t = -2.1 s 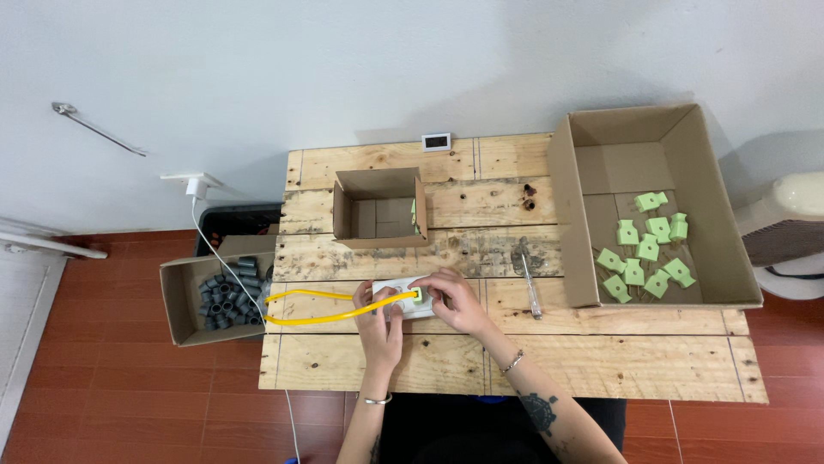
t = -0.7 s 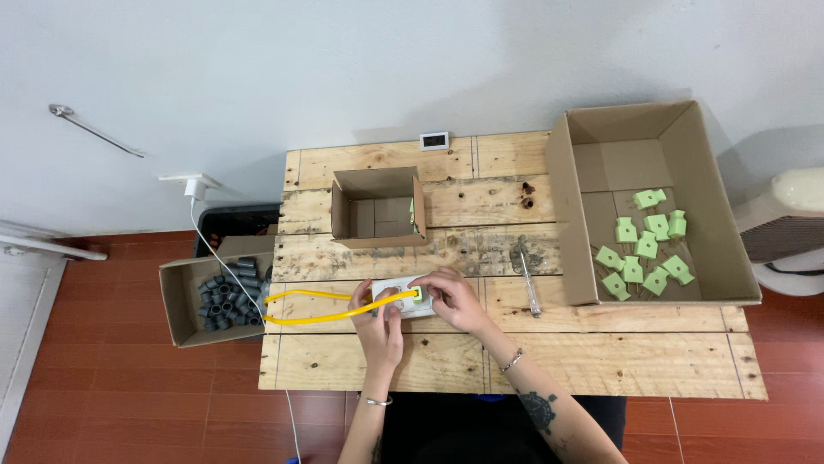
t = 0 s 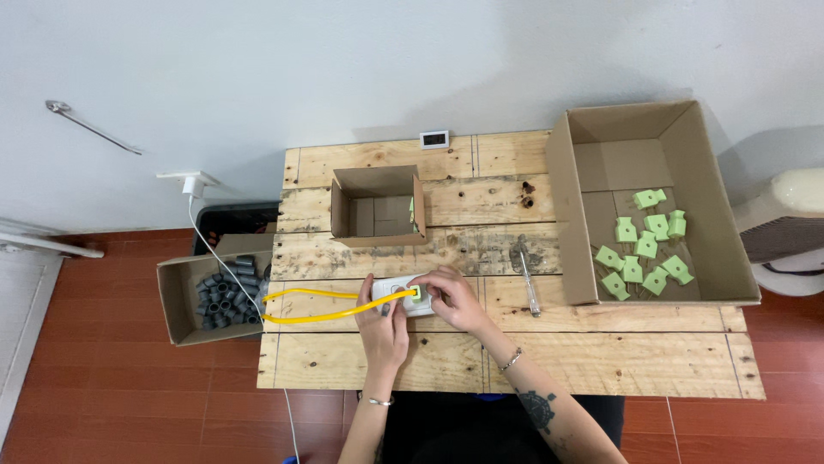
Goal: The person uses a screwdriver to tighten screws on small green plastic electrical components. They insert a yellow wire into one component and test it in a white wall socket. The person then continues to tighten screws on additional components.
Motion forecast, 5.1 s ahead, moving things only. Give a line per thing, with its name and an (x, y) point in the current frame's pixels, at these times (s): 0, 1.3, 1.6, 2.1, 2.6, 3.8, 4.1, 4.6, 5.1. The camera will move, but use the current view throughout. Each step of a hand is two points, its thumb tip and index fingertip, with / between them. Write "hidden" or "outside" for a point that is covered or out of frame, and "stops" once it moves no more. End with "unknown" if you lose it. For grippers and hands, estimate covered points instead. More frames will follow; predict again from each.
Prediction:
green plastic plug: (417, 294) (418, 294) (417, 293) (418, 293) (416, 292) (457, 313) (478, 314) (502, 313) (491, 298)
yellow electrical wire: (335, 316) (336, 315) (335, 316) (334, 315) (333, 315) (345, 328) (354, 331) (363, 328) (363, 336)
left hand: (399, 306)/(403, 291) (420, 308)/(389, 281) (422, 308)/(389, 282) (421, 308)/(386, 281) (418, 310)/(399, 281) (418, 329)/(395, 298) (419, 359)/(415, 346) (489, 325)/(492, 314) (489, 315)/(484, 305)
right hand: (434, 301)/(412, 287) (432, 301)/(412, 287) (430, 300)/(412, 285) (433, 286)/(413, 276) (407, 299)/(406, 284) (440, 324)/(436, 305) (465, 323)/(459, 308) (496, 326)/(487, 297) (509, 307)/(495, 281)

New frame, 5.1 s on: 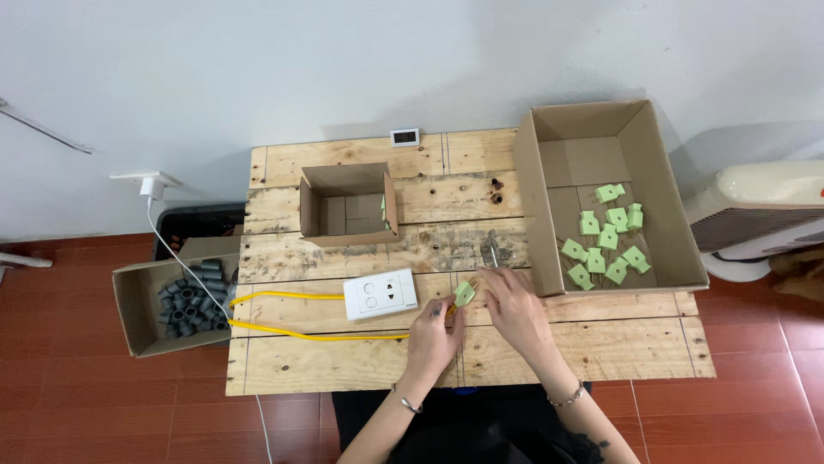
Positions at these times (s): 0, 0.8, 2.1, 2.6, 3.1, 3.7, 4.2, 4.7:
clear-handled screwdriver: (496, 264) (509, 284) (510, 301) (503, 298) (499, 300) (497, 300) (491, 301) (489, 298)
left hand: (462, 311)/(458, 302) (461, 307)/(460, 282) (472, 295)/(466, 277) stops
right hand: (482, 302)/(468, 277) (506, 300)/(508, 267) (512, 310)/(516, 298) (510, 311)/(509, 300) (508, 315)/(505, 304) (502, 314)/(498, 304) (496, 316)/(490, 306) (489, 308)/(492, 302)

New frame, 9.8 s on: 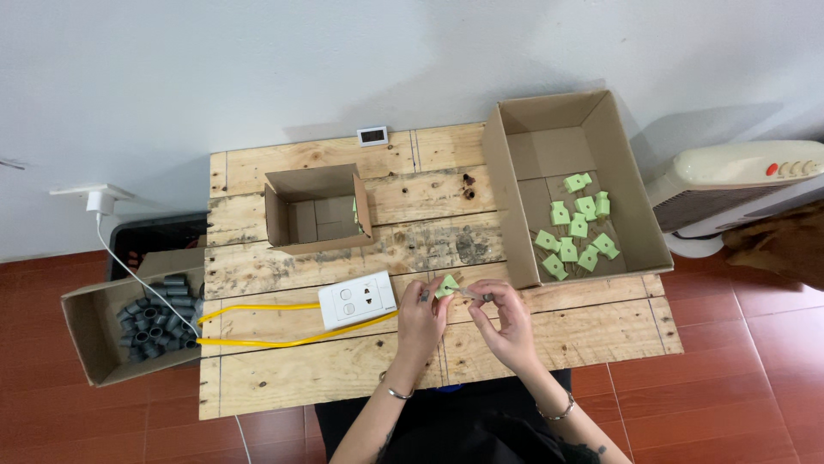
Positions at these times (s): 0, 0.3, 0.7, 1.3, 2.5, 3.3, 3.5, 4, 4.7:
right hand: (471, 305)/(475, 291) (469, 302)/(470, 291) (486, 294)/(475, 287) (468, 304)/(481, 296) (481, 296)/(481, 292) (475, 299)/(470, 292) stops

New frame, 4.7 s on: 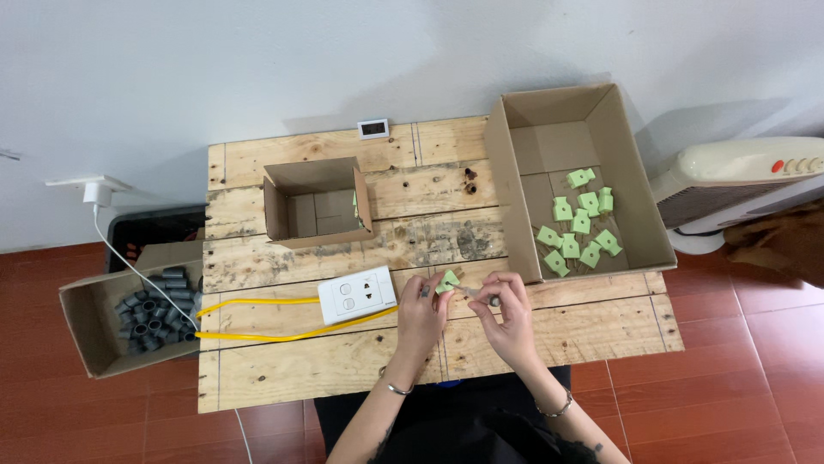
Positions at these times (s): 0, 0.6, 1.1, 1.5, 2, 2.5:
clear-handled screwdriver: (476, 294) (476, 292) (477, 293) (482, 295) (487, 282) (485, 278)
right hand: (473, 298)/(480, 295) (481, 296)/(478, 292) (478, 294)/(475, 289) (491, 298)/(485, 292) (503, 307)/(483, 301) (502, 316)/(482, 300)

